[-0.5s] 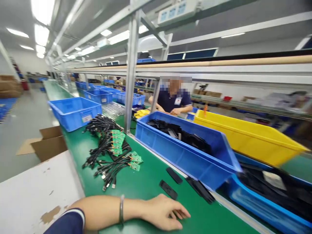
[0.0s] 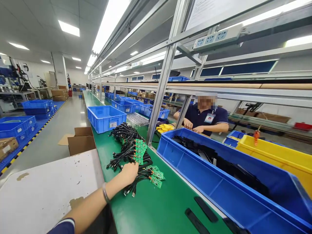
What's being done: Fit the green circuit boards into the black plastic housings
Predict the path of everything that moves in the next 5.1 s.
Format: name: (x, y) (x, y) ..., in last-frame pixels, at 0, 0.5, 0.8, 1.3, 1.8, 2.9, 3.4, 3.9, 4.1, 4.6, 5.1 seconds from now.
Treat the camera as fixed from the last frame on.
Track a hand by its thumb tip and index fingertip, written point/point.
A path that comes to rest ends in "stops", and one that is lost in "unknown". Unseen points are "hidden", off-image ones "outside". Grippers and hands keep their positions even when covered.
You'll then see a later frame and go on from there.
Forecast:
green circuit board with black cables: hidden (189, 198) outside outside (160, 181) stops
handful of black plastic housings: hidden hidden hidden hidden hidden (206, 159) (206, 157) (204, 155) (204, 155) (207, 152) (211, 148)
left hand: (137, 172)/(138, 168) (166, 204)/(172, 202) (153, 168)/(160, 161) (167, 193)/(174, 185) (153, 186)/(159, 179) (192, 155)/(193, 147) (192, 157)/(197, 143) (199, 161)/(204, 146) (199, 161)/(201, 146) (203, 160)/(211, 152) (208, 156)/(211, 152)

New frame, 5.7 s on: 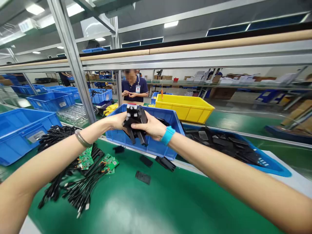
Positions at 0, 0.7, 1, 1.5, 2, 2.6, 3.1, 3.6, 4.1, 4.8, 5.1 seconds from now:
handful of black plastic housings: (135, 122) (138, 160) (137, 162) (140, 163) stops
handful of black plastic covers: hidden hidden hidden hidden hidden (209, 140) (208, 139) (218, 135) (238, 130) (161, 162) (151, 159)
left hand: (132, 134)/(139, 121) (130, 170)/(136, 148) (126, 171)/(130, 150) (139, 185)/(135, 162) (138, 183)/(137, 164) (135, 181)/(137, 165) (133, 180)/(136, 165) (133, 181)/(136, 167) (132, 181)/(137, 169) (138, 187)/(140, 167) (136, 184)/(135, 162)
right hand: (131, 127)/(133, 112) (142, 165)/(144, 145) (146, 166)/(143, 152) (183, 137)/(185, 132) (212, 144)/(224, 133) (207, 145)/(213, 135) (207, 144)/(210, 134) (210, 140)/(215, 133) (227, 136)/(233, 126) (156, 169)/(154, 158) (138, 170)/(142, 150)

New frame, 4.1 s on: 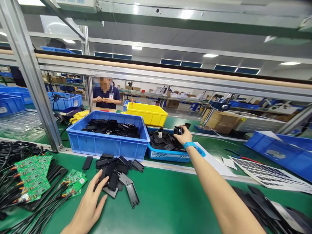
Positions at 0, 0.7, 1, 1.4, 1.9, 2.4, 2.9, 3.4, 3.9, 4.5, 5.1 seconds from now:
green circuit board with black cables: (79, 183) (79, 183) (79, 183) (76, 181) (127, 197) (135, 190) (123, 207) (123, 205) (120, 209) (120, 212) (119, 211)
handful of black plastic covers: (180, 129) (131, 165) (122, 164) (132, 176) stops
black plastic housing base: hidden hidden hidden hidden hidden (114, 175) (119, 207) (119, 206) (118, 208) stops
left hand: (103, 194)/(108, 178) (109, 199)/(112, 175) (107, 196)/(105, 171) (71, 182)/(73, 182) (99, 179)/(104, 170) (112, 177)/(112, 168) (128, 223)/(126, 192) (129, 221)/(126, 191) (124, 203)/(124, 198) (123, 205)/(121, 200) (124, 206)/(120, 198)
right hand: (175, 134)/(177, 127) (127, 173)/(124, 162) (110, 179)/(113, 157) (113, 197)/(110, 188) (122, 209)/(111, 203) (142, 200)/(134, 192) (135, 221)/(126, 206) (135, 219)/(127, 204) (132, 222)/(124, 212) (126, 226)/outside (125, 222)/outside

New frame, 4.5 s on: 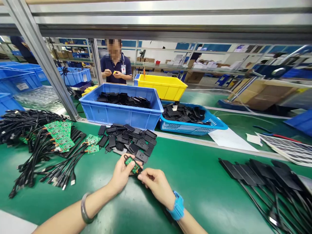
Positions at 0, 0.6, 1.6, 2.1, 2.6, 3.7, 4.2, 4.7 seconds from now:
green circuit board with black cables: (133, 166) (133, 165) (134, 158) (141, 166) (142, 170) (147, 171) (193, 159) (193, 159)
black plastic housing base: (132, 164) (133, 164) (136, 157) (141, 167) (142, 171) (148, 172) (193, 159) (193, 159)
black plastic housing cover: hidden hidden (152, 164) (150, 166) (143, 169) (148, 170) (193, 159) (193, 159)
left hand: (135, 161)/(133, 158) (136, 161)/(133, 156) (137, 164)/(133, 153) (147, 178)/(145, 165) (149, 186)/(148, 166) (147, 181)/(146, 165) unknown
right hand: (138, 174)/(142, 183) (137, 172)/(140, 181) (145, 166)/(146, 163) (152, 161)/(149, 154) (146, 165)/(146, 160) (140, 168)/(142, 156) (159, 165)/(158, 149) (146, 170)/(140, 164)

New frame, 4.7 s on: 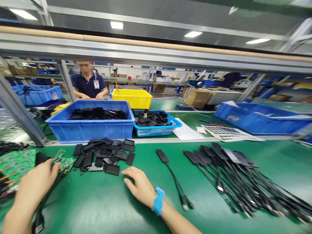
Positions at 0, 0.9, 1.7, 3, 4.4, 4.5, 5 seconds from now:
green circuit board with black cables: (59, 156) (114, 170) (108, 171) (107, 177) (118, 170) (118, 172) (120, 180)
black plastic housing base: hidden (95, 167) (107, 171) (106, 177) (118, 173) (117, 174) (120, 181)
left hand: (60, 164)/(54, 169) (103, 169)/(100, 163) (116, 177)/(115, 165) (114, 174)/(113, 171) (123, 183)/(123, 177) (123, 186)/(124, 176) (128, 193)/(129, 183)
right hand: (126, 180)/(120, 175) (125, 176)/(120, 170) (124, 181)/(114, 174) (117, 185)/(122, 192) (126, 178)/(127, 171) (125, 176)/(127, 174) (124, 174)/(126, 173)

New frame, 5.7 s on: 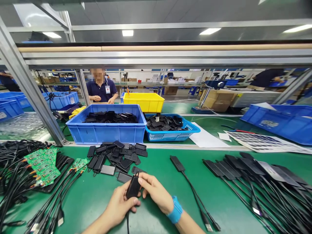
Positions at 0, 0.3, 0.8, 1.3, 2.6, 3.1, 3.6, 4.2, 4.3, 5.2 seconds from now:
green circuit board with black cables: (134, 187) (135, 187) (167, 164) (174, 165) stops
black plastic housing base: (134, 188) (135, 187) (167, 164) (174, 165) stops
black plastic housing cover: (134, 187) (135, 186) (167, 163) (174, 165) stops
green circuit board with black cables: hidden hidden (81, 165) (101, 153) (134, 175) (128, 179) (126, 182) (124, 184) (124, 185) (118, 178)
black plastic housing base: (124, 178) (124, 178) (124, 178) (124, 178) (124, 180) (125, 179) (125, 182) (125, 184) (124, 185) (118, 179)
left hand: (142, 199)/(141, 183) (143, 197)/(142, 184) (97, 169)/(103, 163) (98, 168)/(100, 161) (117, 168)/(125, 173) (128, 185)/(131, 173) (127, 180)/(129, 173) (127, 178)/(124, 175) (126, 178)/(124, 176) (123, 172)/(123, 177)
right hand: (137, 178)/(137, 183) (137, 179)/(134, 185) (163, 171)/(155, 160) (132, 191)/(127, 182) (143, 181)/(137, 177) (139, 183)/(132, 179) (137, 187)/(130, 182) (131, 192)/(137, 202) (131, 191)/(134, 203) (133, 181)/(133, 183)

